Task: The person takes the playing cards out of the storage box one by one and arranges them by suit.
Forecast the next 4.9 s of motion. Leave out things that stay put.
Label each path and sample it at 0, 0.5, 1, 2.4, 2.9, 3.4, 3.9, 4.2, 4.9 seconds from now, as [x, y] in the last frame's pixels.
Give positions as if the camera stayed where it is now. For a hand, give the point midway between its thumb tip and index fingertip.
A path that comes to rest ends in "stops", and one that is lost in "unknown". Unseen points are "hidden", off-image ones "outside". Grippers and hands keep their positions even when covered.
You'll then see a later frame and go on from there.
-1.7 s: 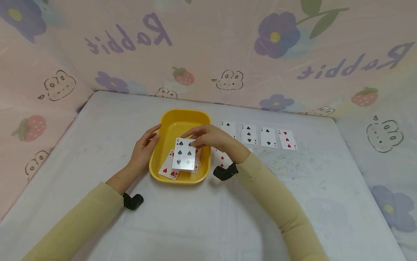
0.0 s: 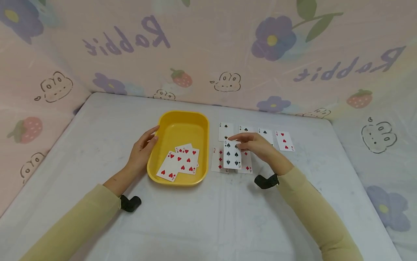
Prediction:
six of spades playing card: [233, 154] [244, 158] [259, 162] [265, 164] stops
right hand: [236, 143] [248, 147] [262, 150] [269, 156] [267, 155] [259, 150] [241, 143] [230, 140] [205, 133]

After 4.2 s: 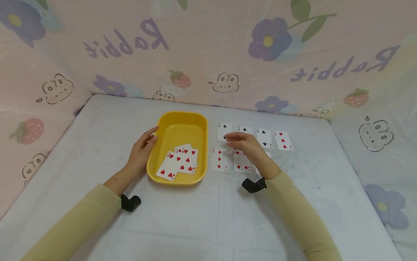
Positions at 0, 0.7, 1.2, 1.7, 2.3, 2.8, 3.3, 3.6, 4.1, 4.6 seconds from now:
four of hearts playing card: [169, 166] [169, 166] [169, 166] [169, 166] [169, 168] [170, 168] [170, 167] [171, 167] [171, 160] [181, 154]
right hand: [229, 140] [204, 133] [184, 137] [175, 142] [175, 150] [175, 151] [175, 155] [175, 155] [178, 147] [188, 141]

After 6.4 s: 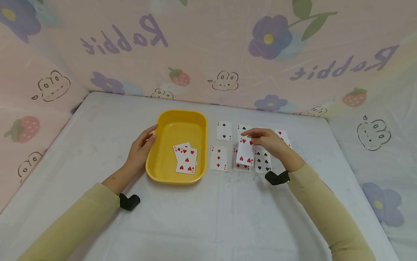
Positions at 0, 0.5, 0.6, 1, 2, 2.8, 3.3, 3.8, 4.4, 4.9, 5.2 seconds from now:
four of hearts playing card: [246, 151] [259, 153] [263, 155] [273, 157] [286, 165] stops
right hand: [250, 138] [265, 141] [267, 142] [276, 145] [286, 152] [291, 149] [291, 146] [278, 141] [254, 139] [237, 136] [226, 135]

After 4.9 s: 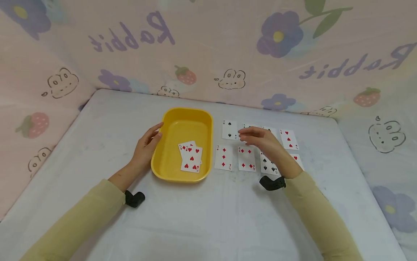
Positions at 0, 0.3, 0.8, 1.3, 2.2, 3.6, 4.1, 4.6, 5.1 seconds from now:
five of hearts playing card: [192, 159] [192, 159] [192, 159] [192, 159] [192, 159] [184, 166] [179, 161] [185, 156] [210, 157]
right hand: [243, 136] [231, 134] [214, 135] [194, 139] [187, 143] [181, 153] [180, 145] [188, 140] [211, 141]

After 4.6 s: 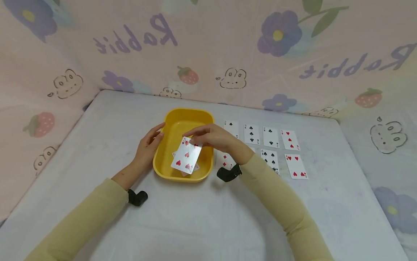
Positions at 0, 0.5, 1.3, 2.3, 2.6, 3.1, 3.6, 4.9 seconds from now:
five of hearts playing card: [186, 155] [211, 156] [224, 176] [223, 185] stops
right hand: [189, 139] [212, 141] [225, 160] [224, 171] [226, 170] [225, 160] [216, 146] [176, 139]

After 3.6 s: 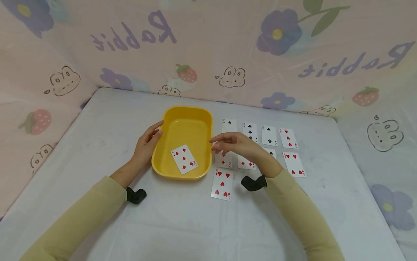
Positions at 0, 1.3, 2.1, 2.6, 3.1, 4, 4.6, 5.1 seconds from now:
five of diamonds playing card: [184, 159] [184, 159] [183, 162] [179, 163] [178, 163] [179, 154] [193, 151] [213, 157]
right hand: [215, 144] [175, 137] [179, 147] [182, 149] [182, 151] [182, 142] [196, 137] [217, 141]

